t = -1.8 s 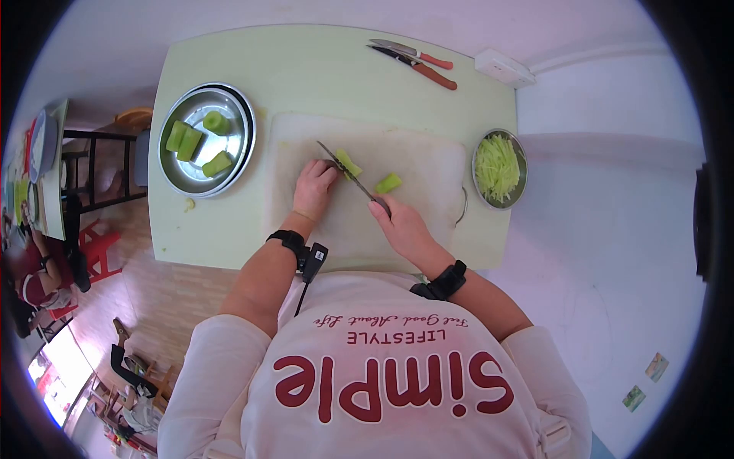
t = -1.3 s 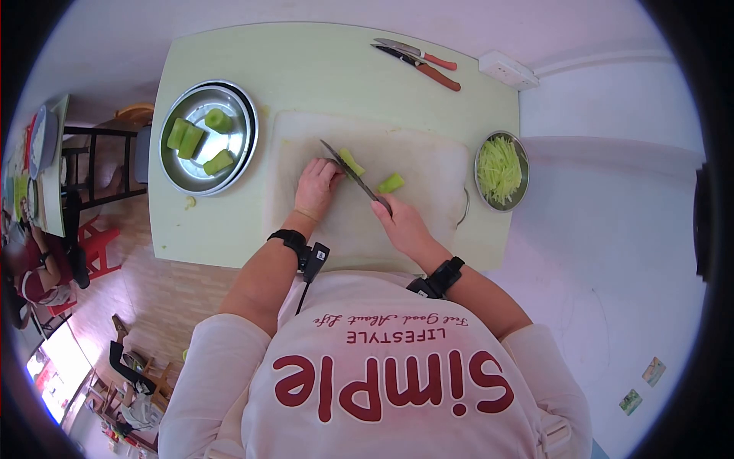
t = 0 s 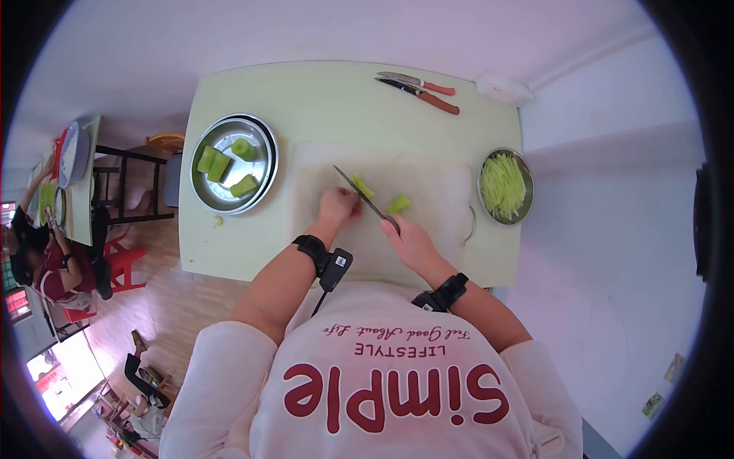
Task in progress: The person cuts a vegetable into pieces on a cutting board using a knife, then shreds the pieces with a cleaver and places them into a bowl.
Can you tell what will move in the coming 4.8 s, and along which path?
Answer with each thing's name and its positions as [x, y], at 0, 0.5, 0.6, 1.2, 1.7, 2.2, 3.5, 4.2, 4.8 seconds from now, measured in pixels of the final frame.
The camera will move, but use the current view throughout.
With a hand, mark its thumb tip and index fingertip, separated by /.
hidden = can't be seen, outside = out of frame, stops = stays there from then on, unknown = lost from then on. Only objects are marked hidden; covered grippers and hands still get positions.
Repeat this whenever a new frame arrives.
dark patterned cleaver: [365, 197] [366, 199] [365, 200] [361, 197] [368, 188] [383, 206] [365, 243] [369, 235] [353, 245]
left hand: [356, 194]/[357, 201] [355, 194]/[356, 203] [355, 194]/[356, 203] [355, 194]/[354, 202] [357, 195]/[357, 204] [301, 171]/[302, 170] [358, 186]/[355, 181] [365, 198]/[364, 188] [346, 217]/[346, 213]
right hand: [384, 224]/[387, 221] [386, 227]/[387, 225] [386, 226]/[389, 225] [379, 223]/[385, 220] [387, 218]/[388, 220] [397, 240]/[406, 219] [398, 272]/[398, 249] [401, 261]/[401, 241] [387, 267]/[389, 250]

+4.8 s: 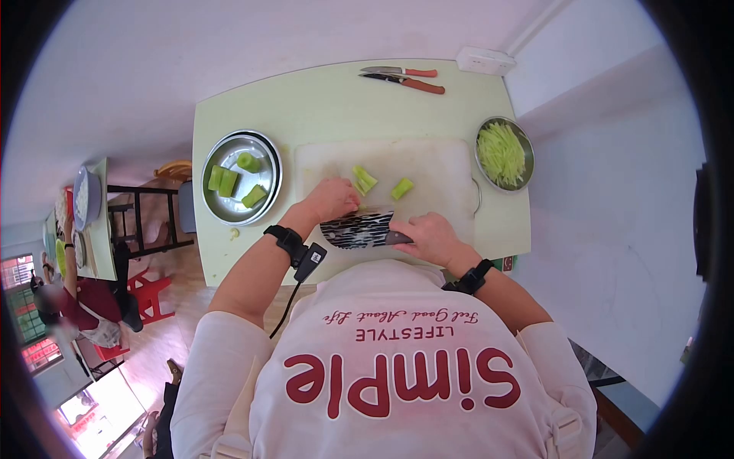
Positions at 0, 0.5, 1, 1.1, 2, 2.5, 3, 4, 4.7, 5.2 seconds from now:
dark patterned cleaver: [362, 232] [374, 230] [383, 231] [392, 235] [374, 207] [396, 192] [391, 173] [377, 177] [379, 169] [379, 169]
green celtuce piece: [401, 188] [401, 188] [401, 188] [406, 184] [316, 200] [340, 197] [349, 191] [368, 177] stops
left hand: [353, 208]/[353, 204] [363, 181]/[365, 180] [385, 182]/[386, 170] [402, 192]/[402, 177] [317, 196]/[310, 191] [325, 196]/[323, 190] [359, 192]/[359, 180] [366, 184]/[366, 178] [362, 184]/[367, 175] [358, 183]/[366, 173]
right hand: [399, 248]/[398, 230] [410, 252]/[406, 231] [417, 251]/[414, 231] [418, 253]/[415, 234] [395, 230]/[397, 224] [417, 210]/[412, 215] [410, 197]/[410, 194] [400, 196]/[400, 192] [401, 187]/[400, 192] [400, 188]/[398, 190]

